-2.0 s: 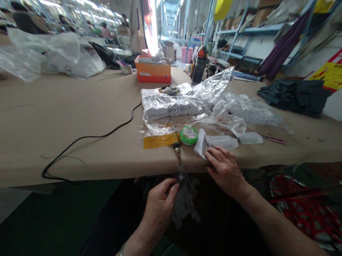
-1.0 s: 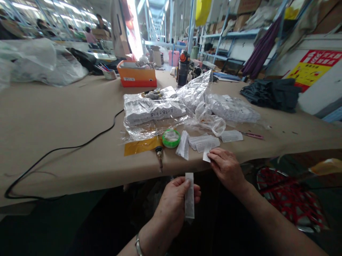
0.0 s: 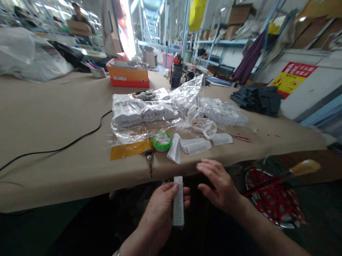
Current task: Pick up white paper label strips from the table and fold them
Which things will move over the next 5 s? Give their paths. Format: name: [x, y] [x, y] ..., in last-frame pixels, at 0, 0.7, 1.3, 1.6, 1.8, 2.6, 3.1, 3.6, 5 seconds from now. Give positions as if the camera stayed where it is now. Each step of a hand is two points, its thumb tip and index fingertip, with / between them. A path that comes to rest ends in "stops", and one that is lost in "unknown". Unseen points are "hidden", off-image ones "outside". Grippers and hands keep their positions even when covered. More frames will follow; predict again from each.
white paper label strip: [178, 202] [179, 204] [171, 206] [171, 207] [170, 211] [174, 233] [174, 236] [169, 230] [153, 188]
white paper label strip: hidden [221, 153] [172, 206] [171, 207] [170, 211] [174, 233] [174, 236] [169, 230] [153, 188]
left hand: [183, 184]/[183, 184] [182, 187]/[183, 189] [175, 190]/[173, 191] [174, 190]/[173, 193] [174, 191]/[175, 194] [184, 215]/[187, 228] [188, 219]/[187, 237] [182, 215]/[182, 219] [152, 188]/[155, 190]
right hand: [201, 182]/[199, 167] [223, 164]/[220, 164] [178, 219]/[176, 222] [177, 219]/[176, 222] [179, 220]/[176, 211] [183, 227]/[171, 208] [180, 228]/[172, 212] [176, 219]/[171, 197] [156, 186]/[158, 189]

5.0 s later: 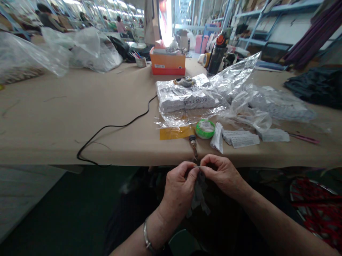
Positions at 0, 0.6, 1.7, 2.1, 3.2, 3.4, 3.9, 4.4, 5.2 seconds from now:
white paper label strip: hidden hidden hidden hidden [245, 149] [249, 157] [223, 185] [221, 189] hidden
left hand: [198, 169]/[200, 172] [196, 164]/[198, 168] [189, 175]/[192, 174] [199, 180]/[202, 182] [223, 173]/[224, 174] [226, 173]/[228, 175] [230, 171]/[230, 174] [224, 175]/[223, 176] [227, 176]/[224, 179]
right hand: [201, 169]/[203, 172] [201, 164]/[201, 167] [214, 134]/[213, 128] [221, 160]/[222, 146] [251, 156]/[245, 151] [252, 166]/[245, 164] [227, 193]/[222, 194] [264, 153]/[271, 139] [225, 201]/[220, 203]

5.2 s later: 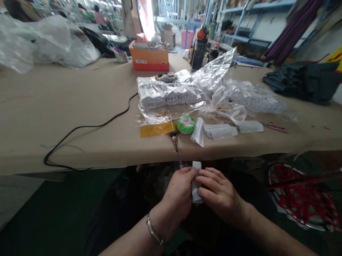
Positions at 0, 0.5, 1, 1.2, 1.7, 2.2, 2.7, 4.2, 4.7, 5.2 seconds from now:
white paper label strip: [196, 182] [193, 183] [198, 195] [200, 201] [199, 209] [194, 202] [193, 205] [183, 191] [190, 201] [188, 199]
left hand: [204, 168]/[202, 172] [198, 165]/[196, 170] [203, 178]/[208, 184] [207, 186]/[211, 193] [211, 196]/[213, 208] [203, 187]/[205, 199] [205, 188]/[205, 199] [184, 176]/[187, 177] [192, 183]/[196, 185] [191, 184]/[195, 187]
right hand: [203, 192]/[199, 194] [198, 190]/[195, 192] [202, 176]/[205, 178] [201, 180]/[206, 183] [211, 203]/[199, 193] [202, 191]/[195, 173] [199, 189]/[193, 178] [194, 210]/[191, 210] [192, 199]/[188, 196] [189, 206]/[186, 211]

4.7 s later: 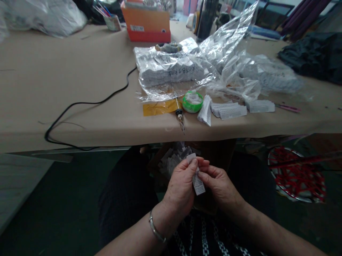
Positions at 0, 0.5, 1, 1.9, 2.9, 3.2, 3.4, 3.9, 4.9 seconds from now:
white paper label strip: [196, 176] [194, 174] [193, 171] [209, 215] [194, 196] [188, 172] [183, 152] [183, 140] [186, 143]
left hand: [199, 159]/[202, 161] [197, 161]/[201, 163] [194, 157]/[196, 157] [225, 201]/[226, 211] [205, 180]/[206, 197] [199, 168]/[201, 180] [187, 154]/[191, 156] [181, 140]/[184, 143] [180, 144]/[184, 148]
right hand: [198, 173]/[194, 171] [195, 180]/[192, 184] [213, 179]/[219, 186] [220, 205]/[204, 201] [196, 177]/[198, 179] [190, 164]/[193, 167] [187, 150]/[190, 154] [185, 138]/[186, 142] [190, 137]/[189, 137]

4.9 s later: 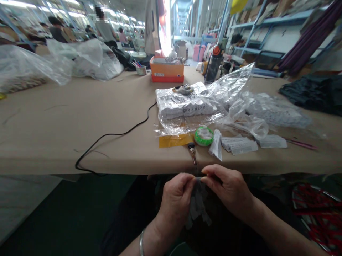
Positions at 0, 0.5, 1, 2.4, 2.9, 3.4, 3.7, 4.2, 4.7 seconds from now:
white paper label strip: hidden hidden hidden hidden hidden [202, 235] [218, 205] [231, 199] [227, 202]
white paper label strip: hidden hidden hidden hidden hidden hidden [243, 155] [232, 200] [227, 202]

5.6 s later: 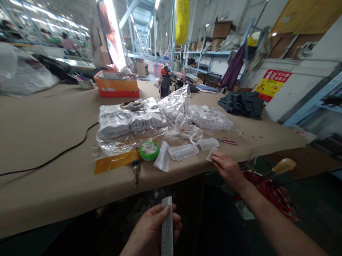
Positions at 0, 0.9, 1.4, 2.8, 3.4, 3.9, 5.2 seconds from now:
white paper label strip: [167, 226] [156, 233] outside outside [137, 207] [136, 200] hidden
white paper label strip: [211, 154] [156, 233] outside outside [137, 207] [136, 200] hidden
left hand: [175, 207]/[173, 209] [158, 215]/[161, 215] [168, 241]/[177, 252] [154, 248]/outside [135, 207]/[140, 209] [133, 200]/[139, 200] [140, 214]/[144, 208]
right hand: [213, 162]/[209, 158] [162, 244]/[159, 247] outside/[161, 232] [147, 248]/[154, 249] [138, 204]/[142, 206] [140, 196]/[141, 200] [171, 176]/[167, 168]

